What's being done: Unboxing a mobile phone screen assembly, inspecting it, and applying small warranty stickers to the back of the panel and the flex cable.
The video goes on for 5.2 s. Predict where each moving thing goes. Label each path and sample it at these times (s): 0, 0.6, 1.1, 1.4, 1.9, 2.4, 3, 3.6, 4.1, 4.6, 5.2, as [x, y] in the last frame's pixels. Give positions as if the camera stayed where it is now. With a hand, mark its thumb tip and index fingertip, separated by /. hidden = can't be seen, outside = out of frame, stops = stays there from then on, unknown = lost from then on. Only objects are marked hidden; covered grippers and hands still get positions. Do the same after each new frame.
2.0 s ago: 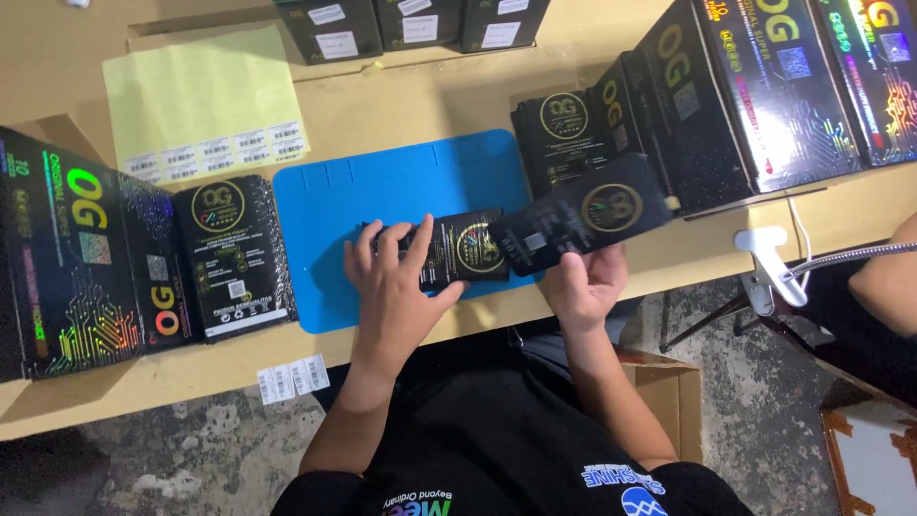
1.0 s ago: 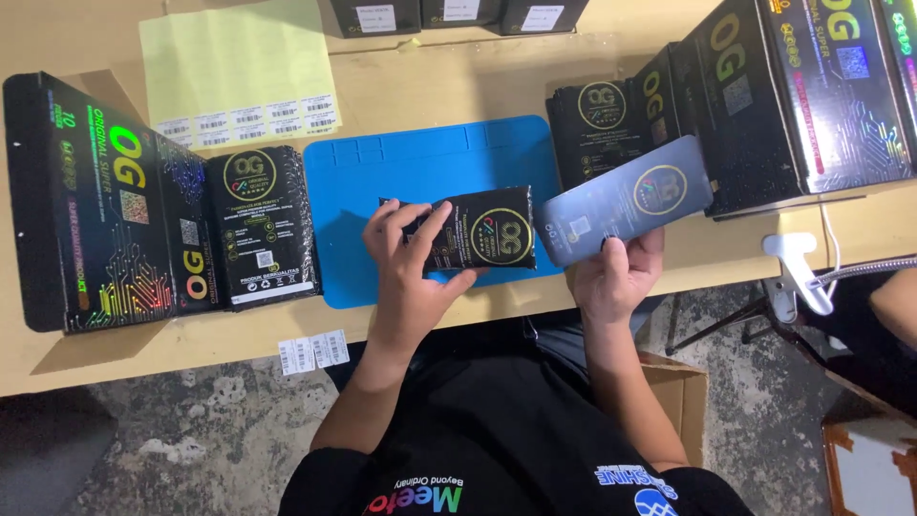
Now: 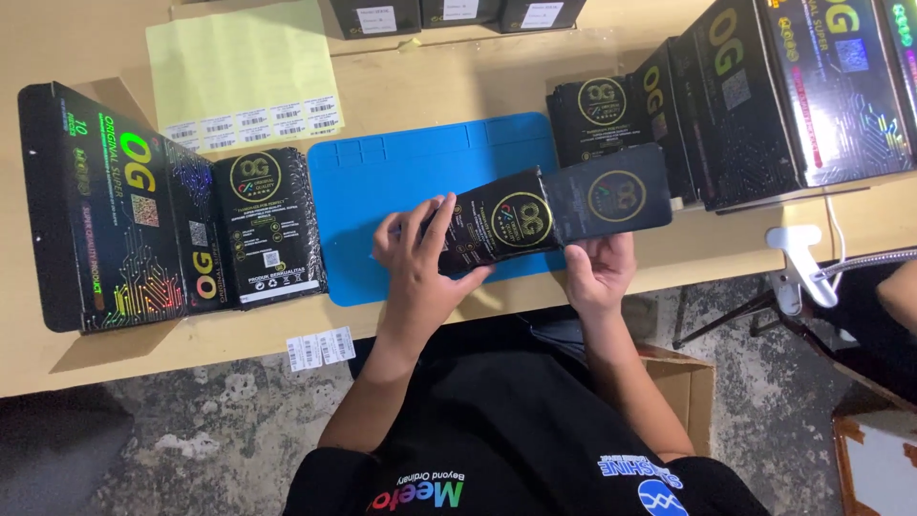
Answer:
black OG padded pouch: [480, 226] [481, 229] [487, 233] [490, 234] [488, 239] [523, 226] [602, 166] [609, 152] stops
phone screen with OG logo film: [590, 198] [558, 206] [562, 215] [560, 222] hidden hidden hidden hidden hidden hidden hidden
left hand: [488, 272]/[453, 197] [489, 271]/[448, 201] [493, 278]/[451, 205] [494, 278]/[455, 205] [493, 284]/[436, 210] [534, 298]/[452, 201] [566, 257]/[592, 219] [582, 286]/[599, 246] [577, 288]/[594, 255] [580, 286]/[601, 248] [434, 268]/[432, 228]
right hand: [570, 243]/[618, 197] [542, 255]/[545, 215] [542, 266]/[549, 222] [548, 270]/[556, 223] [509, 300]/[513, 261] [503, 291]/[496, 277] [615, 218]/[623, 194] [639, 231]/[641, 182] [636, 231]/[643, 177] [630, 230]/[642, 174] [555, 263]/[540, 225]

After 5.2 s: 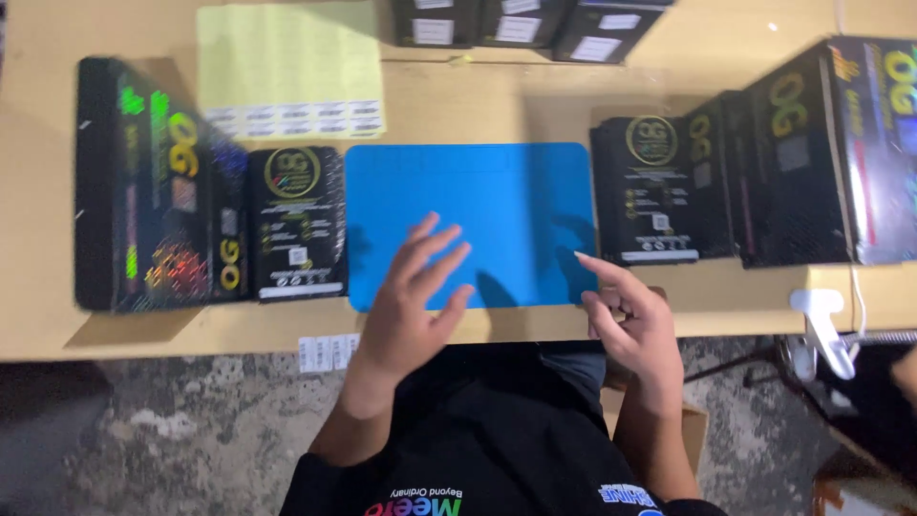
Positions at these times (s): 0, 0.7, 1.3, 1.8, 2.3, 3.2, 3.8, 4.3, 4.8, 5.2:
black OG padded pouch: [298, 222] [312, 233] [334, 246] [525, 274] [523, 285] [532, 314] [541, 316] [530, 305] [520, 285] [506, 261]
phone screen with orange flex cable: hidden hidden hidden hidden hidden hidden hidden [664, 312] [749, 303] [747, 307]
left hand: [470, 287]/[475, 247] [347, 270]/[325, 243] [354, 274]/[307, 231] [501, 308]/[507, 277] [501, 303]/[524, 288] [509, 332]/[541, 316] [515, 336]/[543, 312] [510, 337]/[527, 299] [518, 321]/[503, 276] [504, 309]/[491, 268]
right hand: [588, 297]/[580, 258] [526, 285]/[512, 281] [527, 284]/[514, 282] [617, 293]/[616, 276] [596, 290]/[593, 282] [586, 334]/[583, 329] [584, 329]/[589, 331] [713, 314]/[718, 341] [829, 335]/[809, 323] [829, 339]/[813, 332]

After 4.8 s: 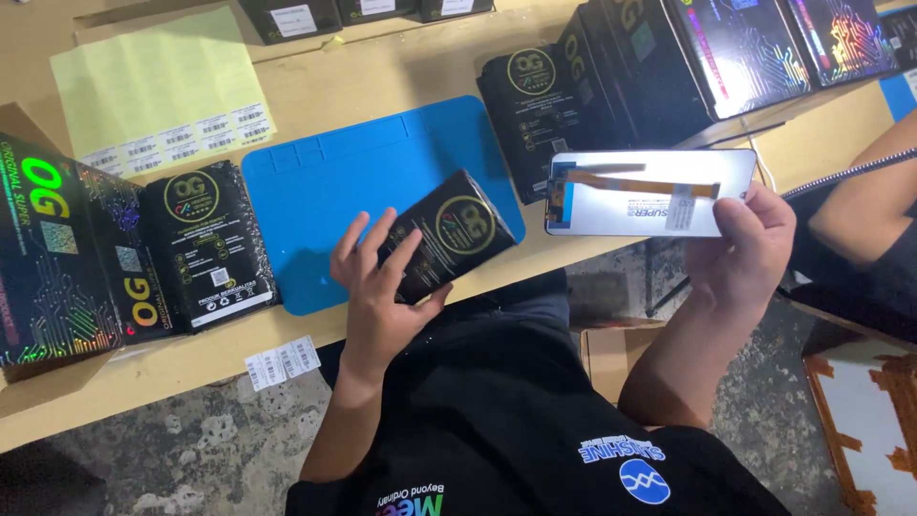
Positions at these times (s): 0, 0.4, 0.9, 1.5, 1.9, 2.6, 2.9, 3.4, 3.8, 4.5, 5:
black OG padded pouch: [441, 239] [425, 222] [422, 221] [414, 213] [392, 200] [400, 187] stops
phone screen with orange flex cable: [651, 193] [654, 200] [645, 199] [637, 198] [609, 202] [510, 253] [406, 197] [346, 194] stops
left hand: [454, 277]/[419, 234] [436, 268]/[415, 234] [411, 274]/[416, 239] [447, 275]/[408, 233] [435, 264]/[410, 227] [420, 311]/[455, 240] [417, 290]/[407, 212] [396, 277]/[356, 207] [392, 285]/[355, 211] [385, 262]/[353, 210] [345, 252]/[351, 209]
right hand: [722, 199]/[704, 195] [728, 205]/[715, 204] [715, 203]/[704, 202] [705, 200]/[699, 204] [675, 198]/[667, 201] [530, 203]/[550, 212] [481, 128]/[456, 116] [439, 315]/[393, 266] [433, 315]/[390, 284] [425, 315]/[394, 290] [422, 318]/[391, 290]

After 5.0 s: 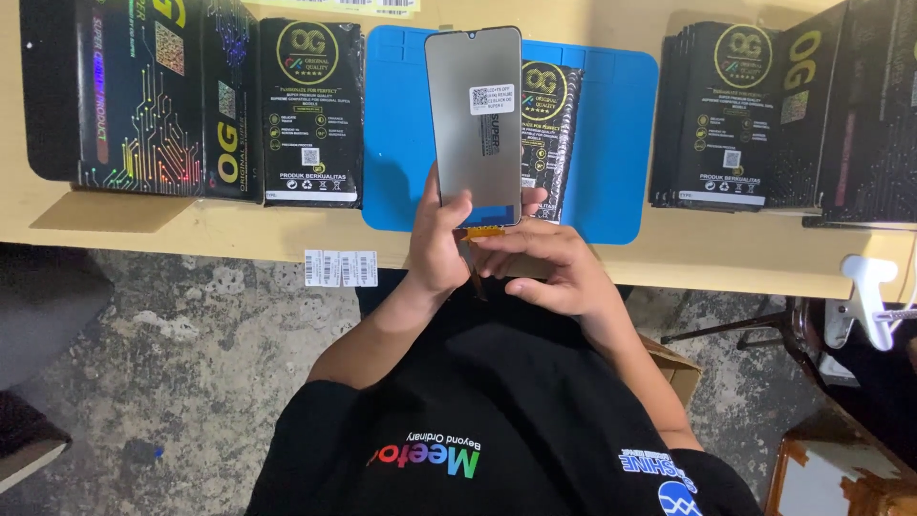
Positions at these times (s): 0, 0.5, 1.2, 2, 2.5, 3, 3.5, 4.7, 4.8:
phone screen with orange flex cable: [477, 129] [473, 127] [481, 129] [478, 129] [478, 126] [479, 126] [489, 130] [501, 138] [502, 138]
left hand: [458, 190]/[476, 141] [459, 217]/[472, 141] [467, 211]/[481, 139] [467, 216]/[472, 136] [471, 213]/[472, 133] [472, 217]/[477, 136] [467, 223]/[490, 141] [512, 250]/[501, 168] [510, 248]/[501, 169]
right hand: [505, 290]/[480, 246] [513, 291]/[483, 244] [512, 290]/[483, 239] [518, 287]/[487, 241] [511, 320]/[487, 293] [523, 357]/[494, 331] [508, 312]/[505, 271] [514, 268]/[512, 256] [515, 275]/[515, 260]

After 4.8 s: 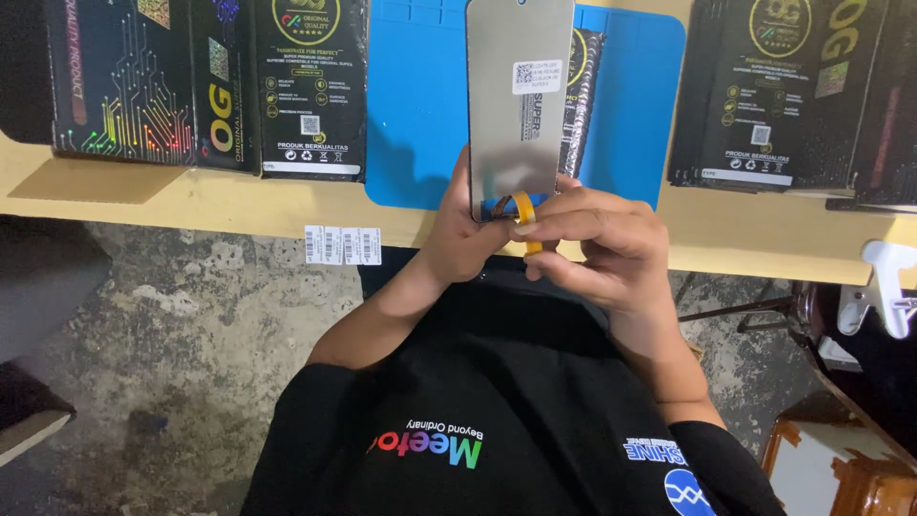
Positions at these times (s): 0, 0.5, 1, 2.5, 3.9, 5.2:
phone screen with orange flex cable: [517, 105] [519, 103] [511, 99] [501, 102] [536, 114] [569, 198]
left hand: [522, 226]/[514, 140] [522, 220]/[514, 136] [507, 202]/[507, 132] [499, 203]/[482, 122] [523, 206]/[507, 96] [518, 265]/[548, 158]
right hand: [527, 255]/[528, 239] [529, 270]/[527, 244] [528, 235]/[528, 198] [526, 206]/[590, 123] [516, 226]/[546, 207] [624, 192]/[610, 194]

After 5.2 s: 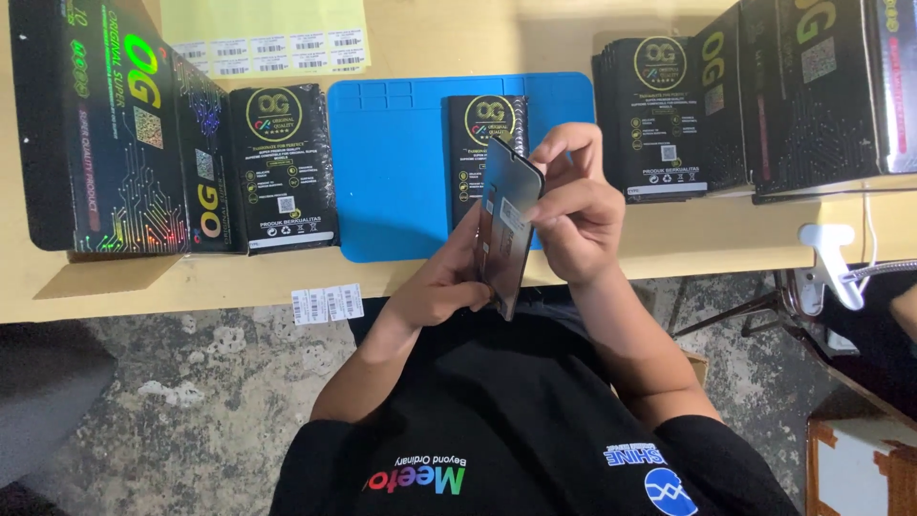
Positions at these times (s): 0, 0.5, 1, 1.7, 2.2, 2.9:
left hand: [484, 294]/[489, 197] [493, 284]/[497, 192] [492, 279]/[486, 179] [490, 272]/[489, 174] [489, 279]/[485, 188] [485, 259]/[503, 229]
right hand: [539, 213]/[529, 216] [573, 214]/[521, 181] [568, 183]/[521, 152] [551, 234]/[520, 169] [546, 244]/[532, 212] [552, 235]/[569, 236]

